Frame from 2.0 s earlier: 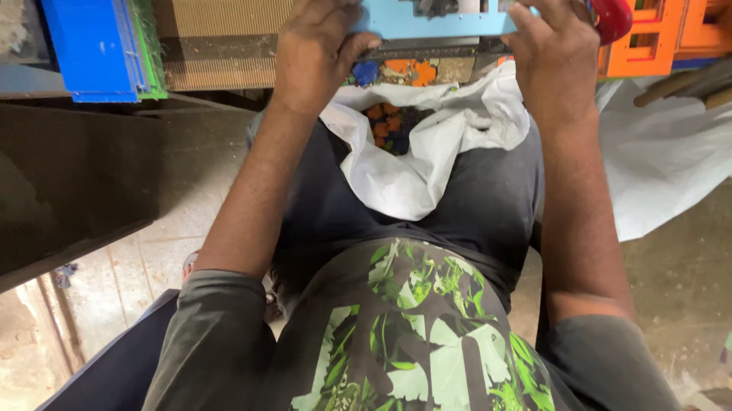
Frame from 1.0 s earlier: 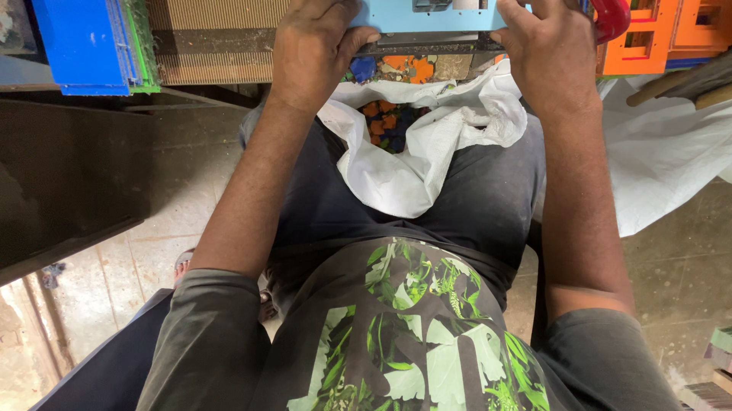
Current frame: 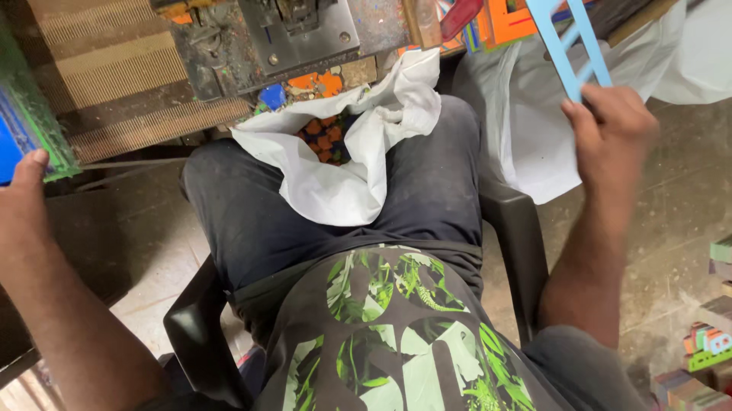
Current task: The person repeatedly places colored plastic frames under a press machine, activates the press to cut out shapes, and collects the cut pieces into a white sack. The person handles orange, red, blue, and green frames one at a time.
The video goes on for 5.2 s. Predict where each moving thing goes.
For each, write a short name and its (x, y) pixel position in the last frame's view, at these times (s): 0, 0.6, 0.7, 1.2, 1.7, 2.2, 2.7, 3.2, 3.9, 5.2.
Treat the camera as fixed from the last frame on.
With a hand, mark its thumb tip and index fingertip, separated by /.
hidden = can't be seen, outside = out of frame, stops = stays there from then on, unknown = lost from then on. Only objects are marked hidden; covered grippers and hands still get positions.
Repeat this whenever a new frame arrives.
light blue plastic frame: (565, 34) (507, 11) outside stops
blue plastic frame: (7, 148) (123, 176) (199, 181) (305, 101) (300, 65) (320, 53) (324, 48) (319, 17) (319, 21) (294, 27)
left hand: (39, 157)/(18, 177) (118, 311)/(39, 268) (161, 280)/(81, 232) (249, 171)/(214, 101) (251, 135)/(219, 75) (261, 117)/(233, 62) (269, 113)/(243, 65) (268, 59)/(245, 22) (267, 63)/(244, 31) (263, 74)/(245, 37)
right hand: (572, 113)/(580, 99) outside (523, 11)/outside (396, 117)/(389, 88) (389, 81)/(389, 59) (401, 71)/(403, 46) (410, 67)/(408, 41) (408, 16)/outside (379, 85)/(379, 68) (381, 29)/(369, 16)

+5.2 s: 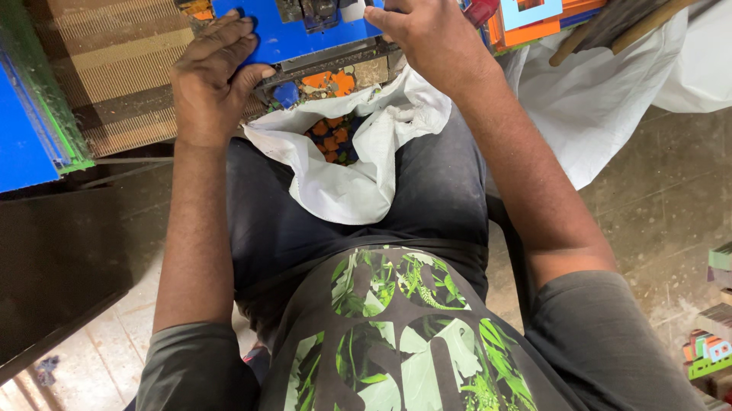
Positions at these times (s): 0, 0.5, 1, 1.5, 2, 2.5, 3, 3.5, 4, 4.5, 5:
blue plastic frame: (303, 29) (394, 156) outside outside (540, 2) stops
blue plastic frame: (21, 137) (21, 137) (21, 137) (8, 97) outside (324, 85) (330, 61) (316, 23) (323, 13) (318, 15) (322, 19)
left hand: (272, 75)/(254, 39) (219, 170)/(199, 137) (80, 143)/(11, 128) (56, 141)/outside (61, 196)/outside (284, 148)/(253, 101) (279, 124)/(251, 70) (261, 74)/(243, 39) (264, 62)/(246, 30) stops
right hand: (390, 30)/(378, 17) (472, 182)/(453, 153) (533, 7)/(545, 3) outside outside (394, 102)/(385, 71) (408, 79)/(405, 50) (406, 31)/(402, 6) (410, 25)/outside (408, 21)/outside (407, 18)/outside

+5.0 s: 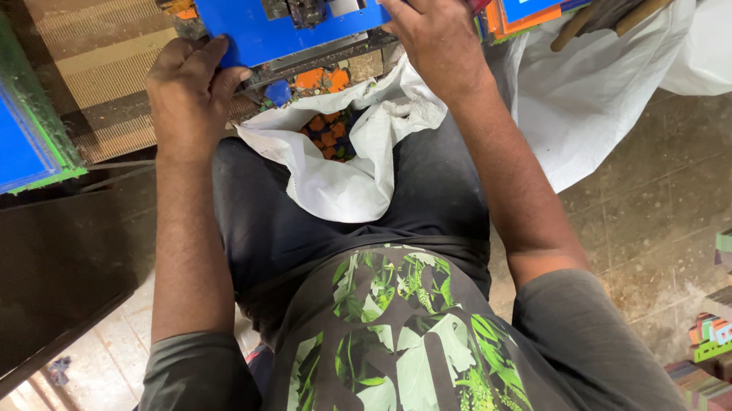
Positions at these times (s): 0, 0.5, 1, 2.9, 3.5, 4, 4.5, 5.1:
blue plastic frame: (297, 31) (296, 36) (292, 37) (479, 13) stops
blue plastic frame: (17, 146) (17, 146) (17, 146) (267, 140) (319, 73) (317, 66) (296, 47) (301, 39)
left hand: (247, 76)/(219, 39) (244, 78)/(217, 40) (244, 77)/(214, 39) (218, 235)/(151, 204) (268, 131)/(227, 82) (272, 127)/(241, 89) (263, 98)/(240, 72) (259, 75)/(237, 59)
right hand: (389, 24)/outside (388, 32)/(384, 3) (389, 32)/outside (523, 18)/outside (407, 91)/(405, 68) (402, 79)/(397, 55) (400, 50)/(392, 32) (481, 24)/(489, 27)

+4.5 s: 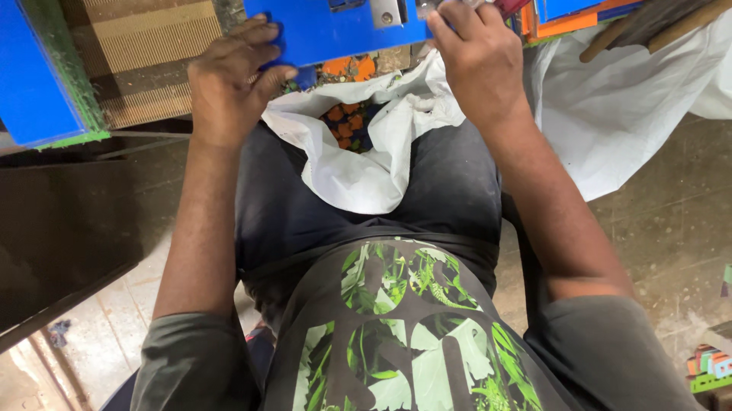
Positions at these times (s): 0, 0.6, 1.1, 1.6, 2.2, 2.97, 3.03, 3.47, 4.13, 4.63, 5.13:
blue plastic frame: (341, 29) (346, 21) (351, 7) (341, 15) (332, 18) (338, 20) (341, 20) (463, 158) outside outside outside
blue plastic frame: (32, 78) (32, 78) (32, 78) (32, 78) (32, 78) (32, 78) (32, 78) (32, 78) (32, 78) (32, 78) outside
left hand: (297, 78)/(277, 49) (295, 54)/(276, 36) (294, 54)/(274, 33) (288, 51)/(267, 36) (288, 52)/(266, 30) (269, 26)/(259, 50) (272, 29)/(262, 53) (304, 185)/(304, 166) (125, 117)/(103, 105) (67, 91)/outside (63, 117)/outside
right hand: (441, 41)/(436, 22) (532, 22)/(541, 26) unknown

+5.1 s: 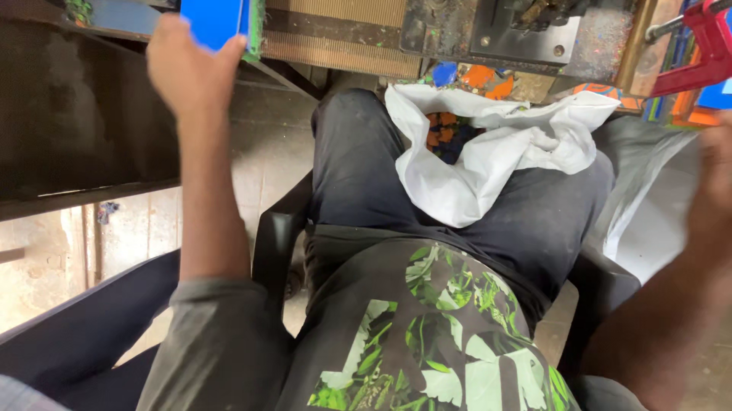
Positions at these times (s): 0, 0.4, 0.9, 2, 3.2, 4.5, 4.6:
blue plastic frame: (212, 19) (480, 119) (526, 73) (526, 47) (515, 44) outside outside
left hand: (245, 47)/(197, 31) (370, 161)/(354, 115) (439, 105)/(437, 50) (445, 51)/(430, 21) (447, 49)/(425, 26) (239, 54)/(202, 61) (234, 54)/(199, 63)

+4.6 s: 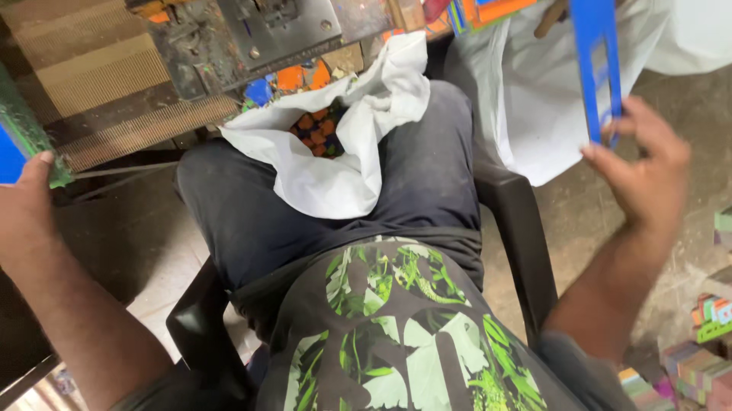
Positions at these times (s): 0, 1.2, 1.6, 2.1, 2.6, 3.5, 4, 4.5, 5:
blue plastic frame: (596, 51) outside outside outside outside outside outside hidden hidden
blue plastic frame: (8, 158) (257, 162) (315, 89) (309, 67) (296, 43) (300, 12) (303, 12) outside outside
left hand: (47, 161)/(17, 188) (217, 251)/(165, 207) (260, 160)/(226, 118) (256, 125)/(222, 86) (247, 90)/(210, 57) (244, 65)/(202, 28) (246, 65)/(203, 28) (236, 32)/(213, 14) (209, 34)/(187, 16)
right hand: (585, 157)/(603, 135) (496, 26)/outside (401, 112)/(395, 75) (390, 83)/(383, 59) (389, 42)/(390, 27) (337, 155)/(343, 142) (343, 148)/(349, 136) unknown

